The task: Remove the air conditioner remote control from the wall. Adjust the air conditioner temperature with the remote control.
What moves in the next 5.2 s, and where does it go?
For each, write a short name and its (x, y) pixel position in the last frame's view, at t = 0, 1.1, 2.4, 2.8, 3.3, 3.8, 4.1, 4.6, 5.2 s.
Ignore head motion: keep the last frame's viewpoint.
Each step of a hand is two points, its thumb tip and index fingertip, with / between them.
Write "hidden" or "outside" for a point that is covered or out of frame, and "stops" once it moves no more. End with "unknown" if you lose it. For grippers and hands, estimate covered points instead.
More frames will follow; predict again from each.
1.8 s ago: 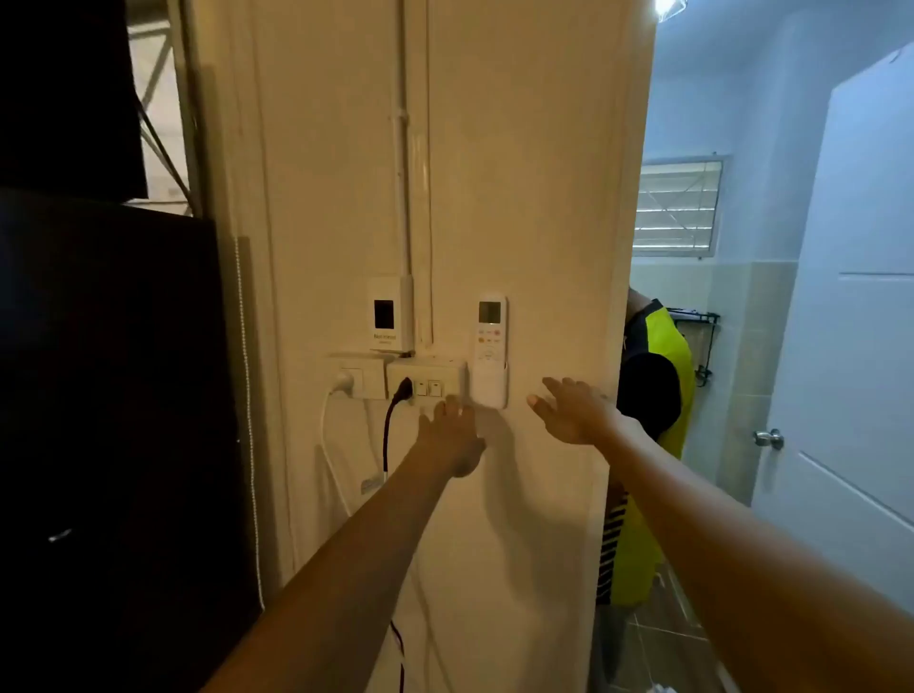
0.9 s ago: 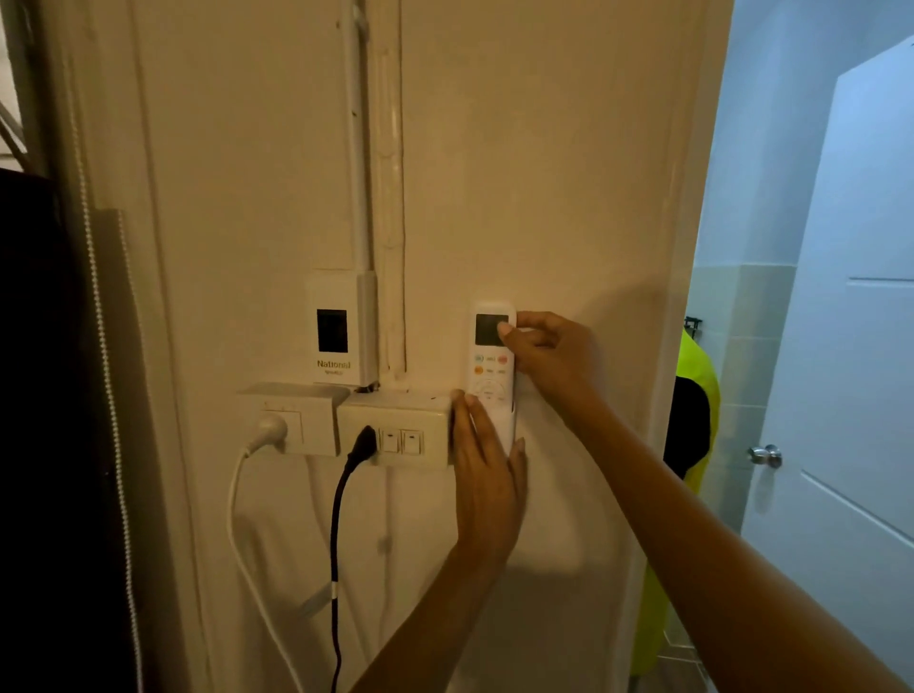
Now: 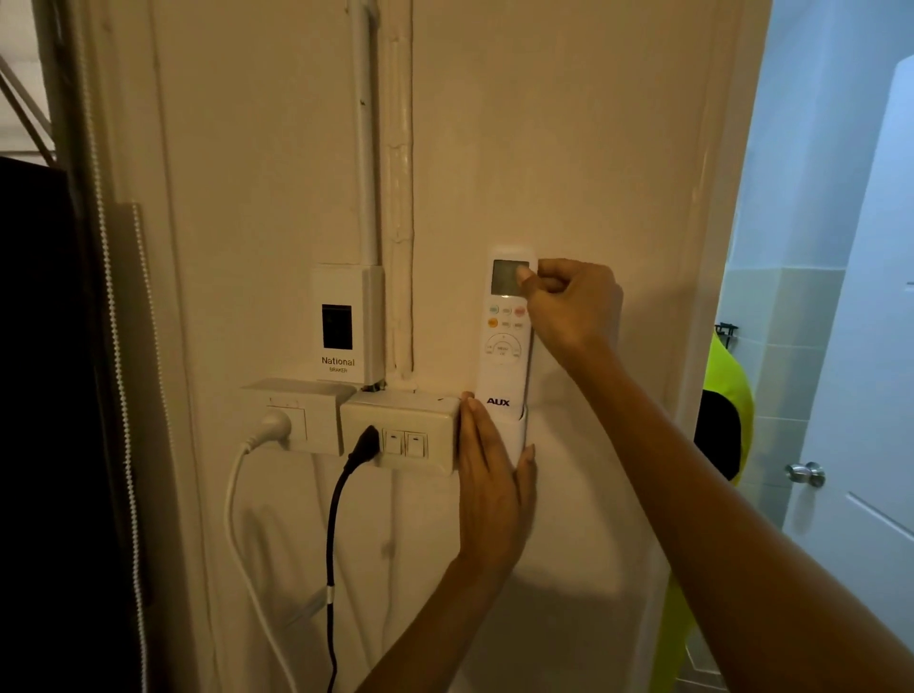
white AUX remote control: (506, 336) (522, 420) outside hidden hidden hidden hidden hidden hidden
left hand: (530, 441)/(472, 396) (483, 408)/(523, 412) outside unknown
right hand: (520, 265)/(516, 269) (532, 341)/(532, 346) (128, 523)/(129, 537) unknown

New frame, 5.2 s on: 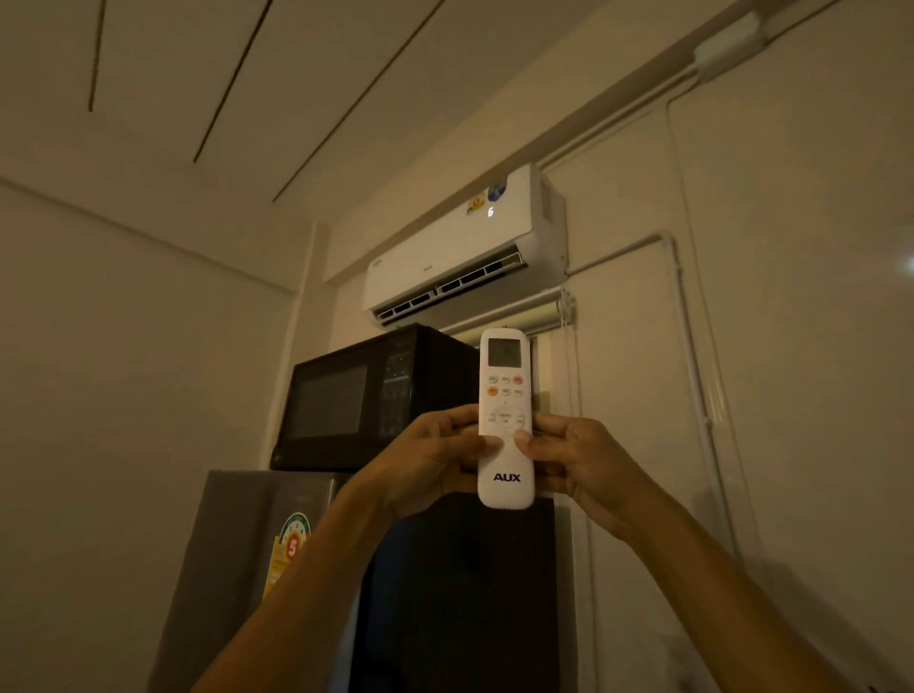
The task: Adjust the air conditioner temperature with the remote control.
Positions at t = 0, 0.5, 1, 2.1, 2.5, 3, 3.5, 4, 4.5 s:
white AUX remote control: (506, 417) (505, 397) (498, 423) (503, 450) (502, 452) (502, 450) (500, 453) (502, 456) (504, 461)
left hand: (494, 442)/(508, 405) (492, 419)/(507, 385) (485, 447)/(499, 409) (492, 477)/(504, 439) (490, 479)/(500, 438) (491, 476)/(503, 435) (488, 479)/(500, 438) (491, 481)/(501, 442) (491, 485)/(503, 445)
right hand: (515, 439)/(506, 411) (515, 420)/(503, 393) (508, 446)/(499, 418) (511, 429)/(504, 441) (509, 428)/(504, 442) (510, 426)/(505, 438) (507, 426)/(503, 442) (509, 431)/(503, 443) (510, 437)/(505, 452)

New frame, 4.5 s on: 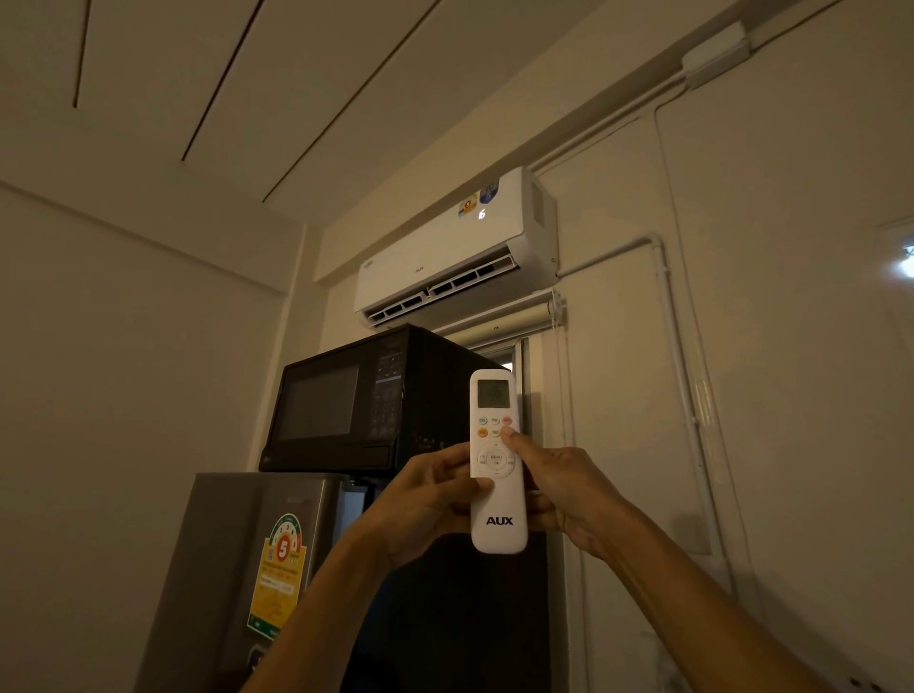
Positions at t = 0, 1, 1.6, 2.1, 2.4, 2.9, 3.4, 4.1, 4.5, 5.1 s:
left hand: (484, 482)/(496, 443) (484, 483)/(494, 442) (484, 482)/(496, 441) (486, 482)/(497, 441) (485, 485)/(497, 443) (488, 483)/(498, 442) (487, 488)/(500, 447) (489, 489)/(499, 448) (487, 489)/(498, 450) (486, 500)/(498, 461)
right hand: (503, 434)/(498, 450) (501, 434)/(498, 449) (502, 433)/(497, 449) (503, 433)/(501, 448) (503, 434)/(499, 449) (504, 434)/(501, 449) (505, 436)/(502, 451) (505, 439)/(501, 452) (504, 440)/(500, 457) (503, 484)/(491, 467)

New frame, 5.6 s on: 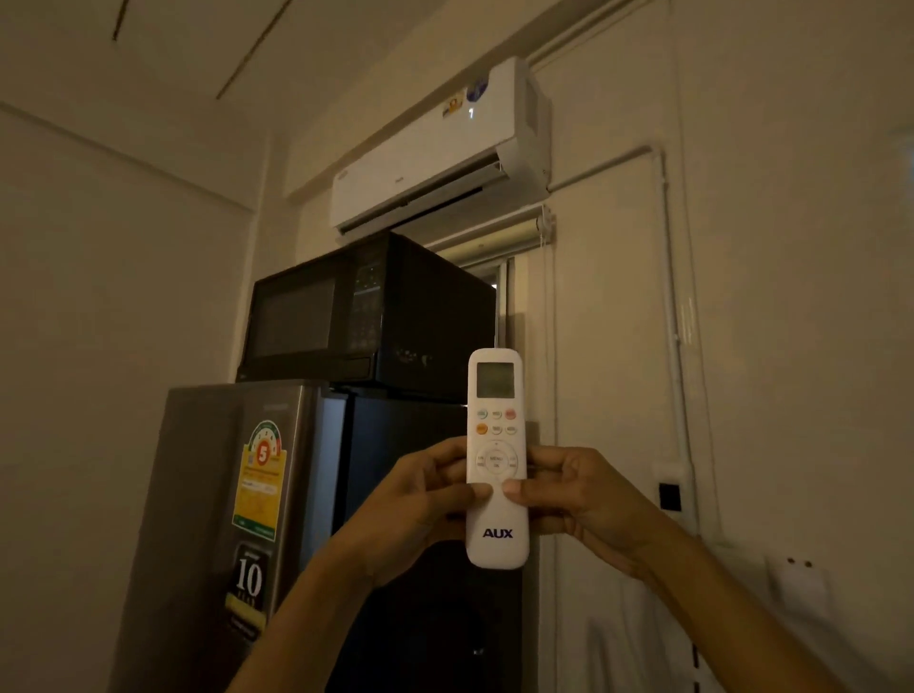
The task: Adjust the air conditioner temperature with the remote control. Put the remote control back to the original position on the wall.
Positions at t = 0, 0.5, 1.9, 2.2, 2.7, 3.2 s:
white AUX remote control: (497, 457) (582, 612) (812, 559) (824, 526) (805, 511) (792, 524)
left hand: (486, 490)/(497, 439) (573, 643)/(575, 578) (800, 579)/(793, 547) (814, 599)/(793, 560) (835, 606)/(774, 562) (836, 605)/(775, 561)
right hand: (507, 490)/(492, 445) (588, 645)/(580, 588) (819, 580)/(811, 553) (830, 551)/(822, 529) (809, 530)/(812, 508) (798, 539)/(802, 526)

